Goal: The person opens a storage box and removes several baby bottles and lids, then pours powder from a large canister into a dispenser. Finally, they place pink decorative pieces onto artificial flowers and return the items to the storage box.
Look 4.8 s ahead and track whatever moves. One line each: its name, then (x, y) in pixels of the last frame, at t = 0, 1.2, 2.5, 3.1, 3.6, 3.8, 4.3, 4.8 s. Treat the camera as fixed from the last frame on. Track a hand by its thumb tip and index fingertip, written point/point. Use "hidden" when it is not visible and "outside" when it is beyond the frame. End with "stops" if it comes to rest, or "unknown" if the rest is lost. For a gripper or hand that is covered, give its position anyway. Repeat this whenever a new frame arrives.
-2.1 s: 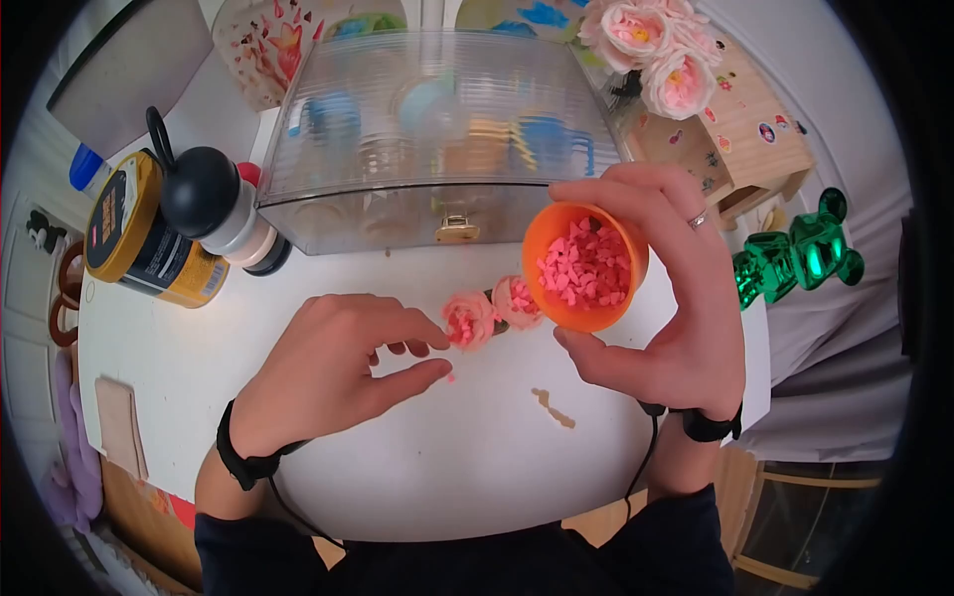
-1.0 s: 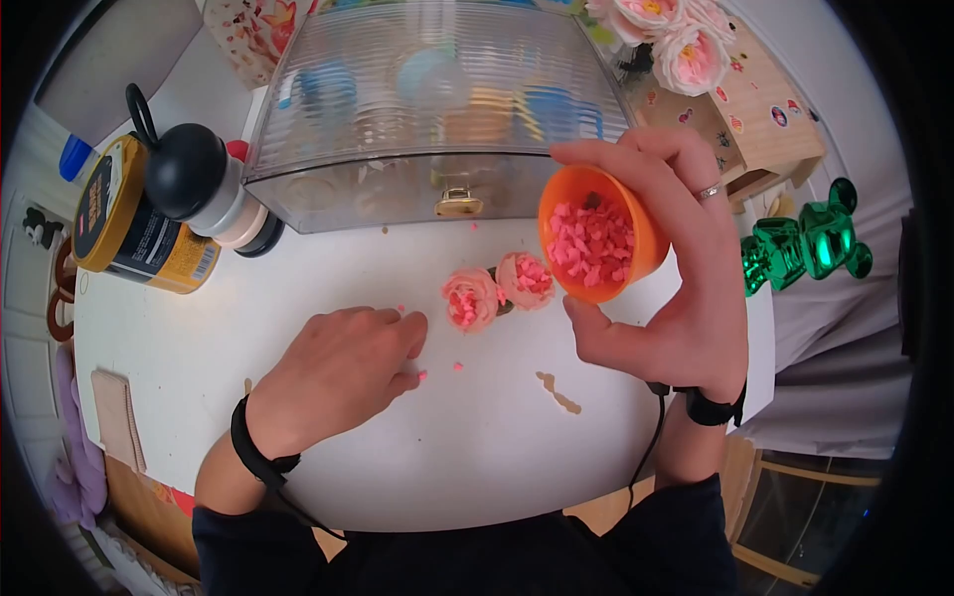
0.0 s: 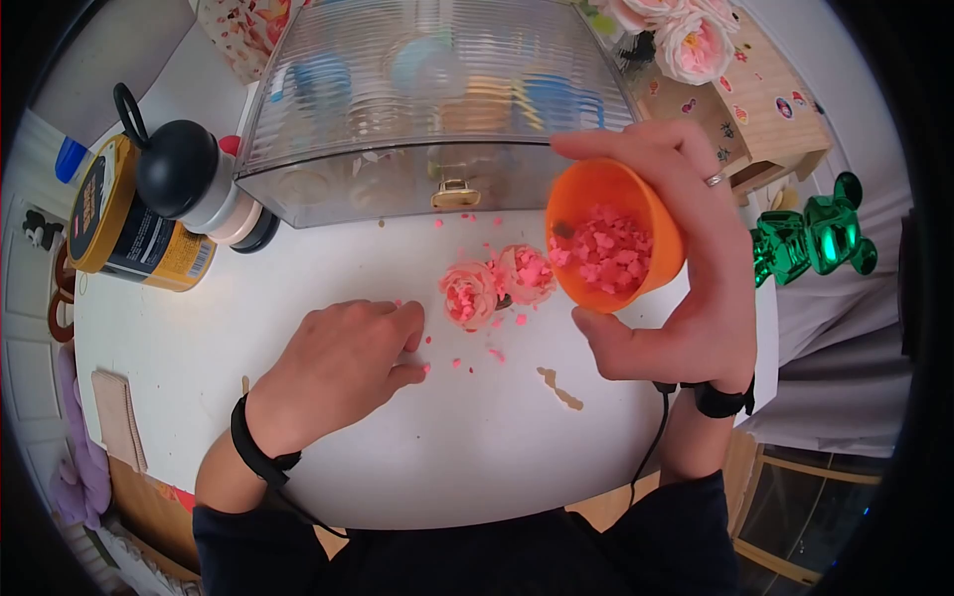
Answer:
small orange plastic cup: (613, 235) (625, 232) (541, 280) (597, 232) (609, 326) (538, 400) (466, 370) (434, 265)
small pink decorative pieces: (604, 252) (610, 248) hidden (446, 321) stops
left hand: (412, 371)/(397, 348) (423, 370)/(402, 344) (375, 335)/(369, 289) (372, 352)/(377, 296) (339, 381)/(330, 337) (434, 440)/(441, 346) (451, 416)/(459, 305) (396, 313)/(455, 214)
right hand: (606, 307)/(576, 155) (607, 311)/(598, 143) (547, 332)/(454, 214) (604, 290)/(588, 173) (604, 381)/(609, 288) (546, 452)/(530, 351) (502, 456)/(504, 307) (603, 289)/(605, 255)

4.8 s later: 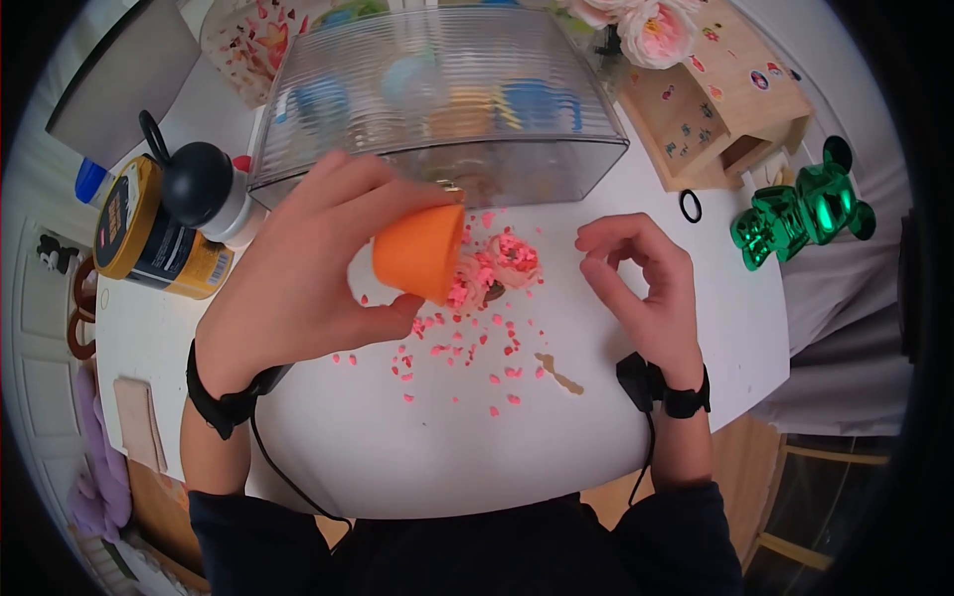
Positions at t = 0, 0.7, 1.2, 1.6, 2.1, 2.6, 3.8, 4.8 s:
small orange plastic cup: (420, 252) (508, 225) (494, 233) (371, 257) (337, 288) (331, 297) (344, 306) (320, 301)
left hand: (391, 297)/(435, 205) (436, 255)/(528, 183) (420, 256)/(509, 179) (363, 302)/(359, 223) (348, 329)/(325, 266) (341, 336)/(319, 276) (361, 348)/(338, 280) (331, 343)/(307, 282)
right hand: (585, 269)/(583, 236) (570, 301)/(538, 222) (559, 295)/(532, 230) (553, 296)/(530, 237) (560, 286)/(549, 253) (521, 261)/(526, 253) (488, 267)/(487, 256) outside/(765, 555)

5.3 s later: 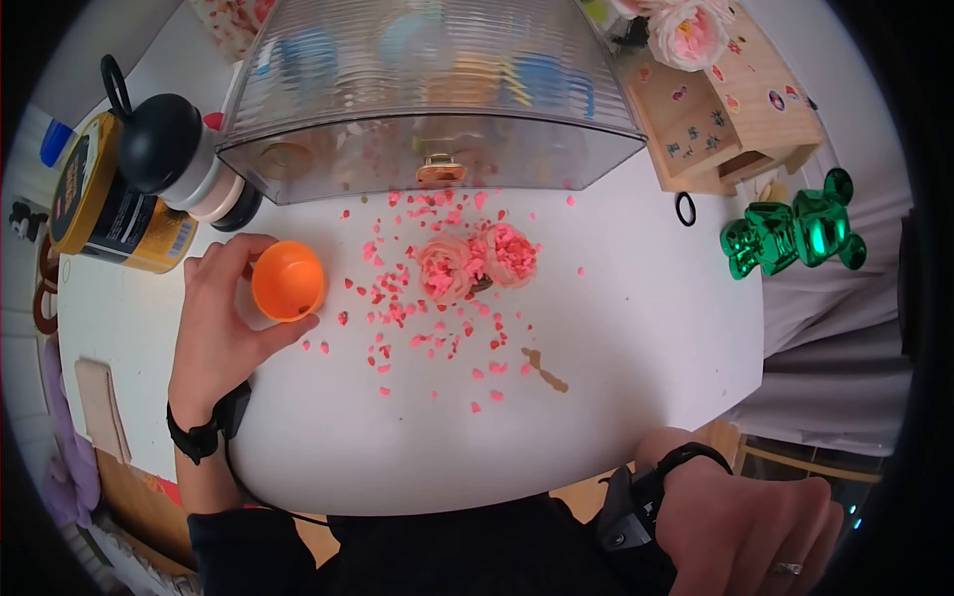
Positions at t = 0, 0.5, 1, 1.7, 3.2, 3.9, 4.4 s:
small orange plastic cup: (288, 280) (284, 279) (263, 277) (257, 273) (298, 261) (461, 279) (463, 282)
pink artificial rose with green sepals: (507, 253) (507, 253) (507, 253) (507, 253) (533, 272) (544, 239) (505, 252)
pink artificial rose: (447, 268) (447, 268) (447, 268) (447, 268) (468, 284) (492, 255) hidden
left hand: (300, 326)/(274, 258) (299, 323)/(271, 257) (283, 318)/(248, 253) (277, 362)/(278, 346) (286, 312)/(280, 291) (426, 326)/(431, 298) (415, 332)/(428, 300)

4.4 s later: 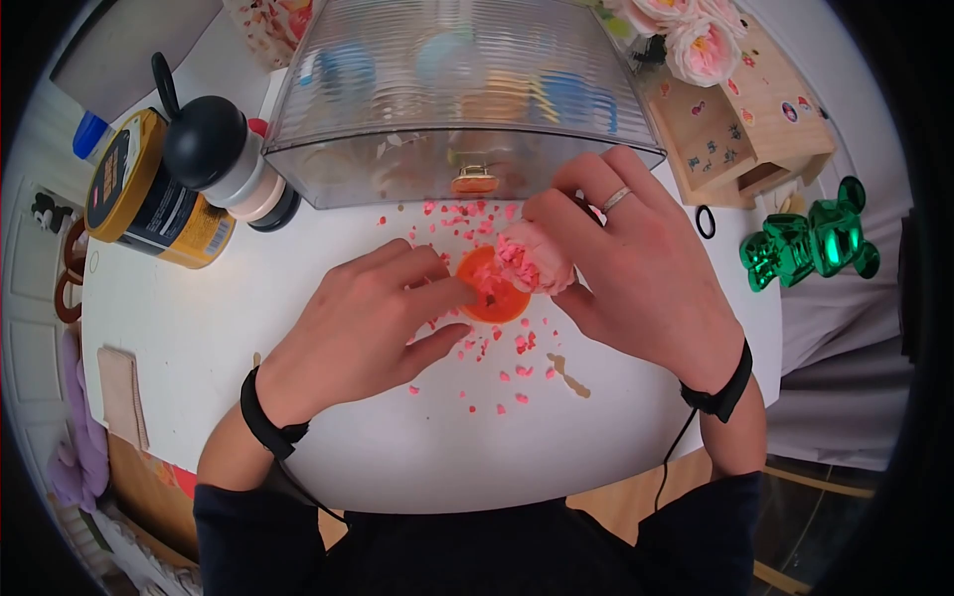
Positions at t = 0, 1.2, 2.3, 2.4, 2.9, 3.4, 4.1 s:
pink artificial rose with green sepals: (534, 256) (550, 249) (503, 277) (497, 277) (500, 263) (525, 246) (488, 256)
brown flower holder with holes: hidden (598, 235) (548, 269) (547, 268) (553, 252) (577, 217) (610, 190)
left hand: (446, 332)/(460, 302) (419, 293)/(425, 236) (444, 311)/(454, 262) (441, 310)/(449, 263) (440, 312)/(447, 267) (453, 296)/(470, 251) (512, 278)/(505, 215)
right hand: (560, 261)/(539, 221) (579, 266)/(555, 212) (554, 285)/(524, 241) (547, 289)/(516, 244) (546, 286)/(525, 220) (557, 220)/(541, 204) (561, 188)/(587, 197)

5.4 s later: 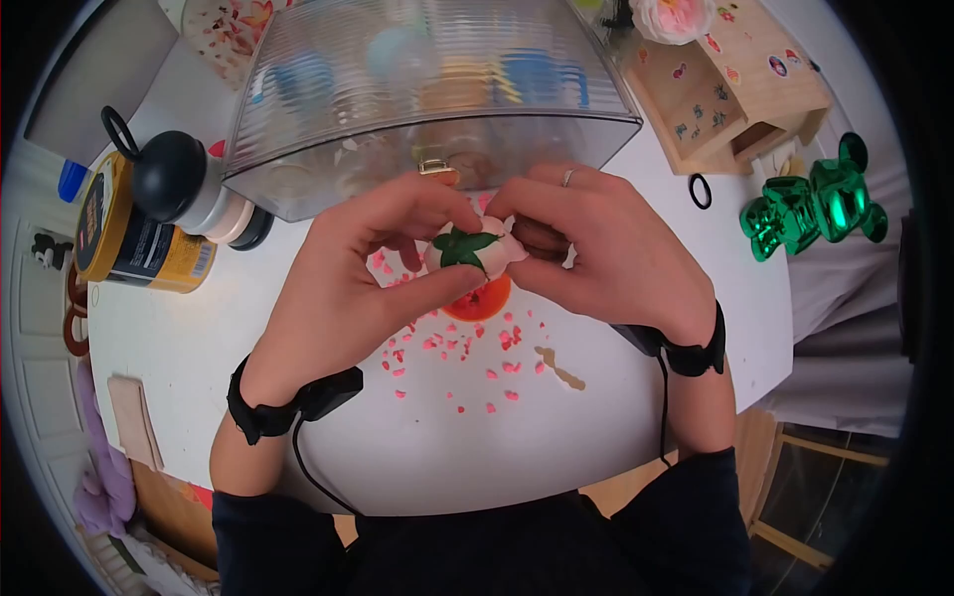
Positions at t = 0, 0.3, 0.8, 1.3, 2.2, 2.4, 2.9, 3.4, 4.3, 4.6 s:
pink artificial rose with green sepals: (471, 250) (461, 255) (470, 259) (466, 252) (460, 246) (446, 240) (441, 247) (448, 215) (493, 238) (499, 234)
brown flower holder with holes: (540, 235) (556, 245) (551, 285) (544, 279) (543, 266) (551, 245) (559, 220) (565, 215) (588, 251) (591, 244)
left hand: (467, 287)/(467, 230) (468, 301)/(465, 241) (448, 289)/(457, 221) (461, 280)/(454, 222) (449, 221)/(463, 215) (385, 198)/(418, 198) (381, 183)/(430, 199) (418, 246)/(439, 185) (429, 247)/(473, 202) (430, 256)/(482, 222)
right hand: (517, 250)/(500, 213) (507, 257)/(508, 252) (479, 245)/(484, 269) (483, 234)/(475, 231) (477, 213)/(478, 207) (475, 230)/(456, 202) (482, 217)/(489, 221) (493, 205)/(507, 208) (528, 218)/(505, 193) (541, 207)/(509, 192)

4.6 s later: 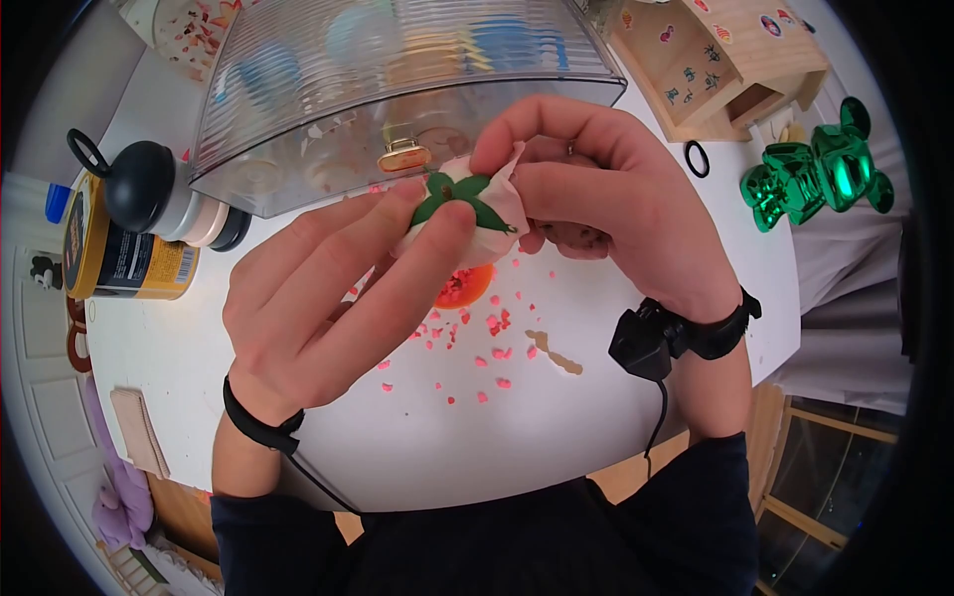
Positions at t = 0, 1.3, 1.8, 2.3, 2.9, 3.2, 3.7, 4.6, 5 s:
pink artificial rose with green sepals: (464, 213) (431, 214) (433, 205) (419, 189) (430, 206) (432, 205) (368, 191) (368, 175) (373, 172)
brown flower holder with holes: (569, 218) (538, 229) (533, 207) (530, 219) (537, 199) (544, 200) (499, 243) (469, 221) (467, 207)
left hand: (395, 243)/(439, 201) (372, 226)/(389, 170) (386, 222)/(399, 170) (402, 231)/(404, 177) (388, 223)/(385, 159) (372, 246)/(370, 157) (388, 221)/(353, 127) (371, 213)/(361, 137) (369, 199)/(361, 147)
right hand: (508, 179)/(472, 166) (453, 172)/(444, 200) (459, 207)/(437, 172) (466, 208)/(448, 152) (465, 215)/(443, 147) (477, 222)/(458, 163) (492, 252)/(426, 156) (519, 240)/(426, 156) (496, 219)/(426, 150)

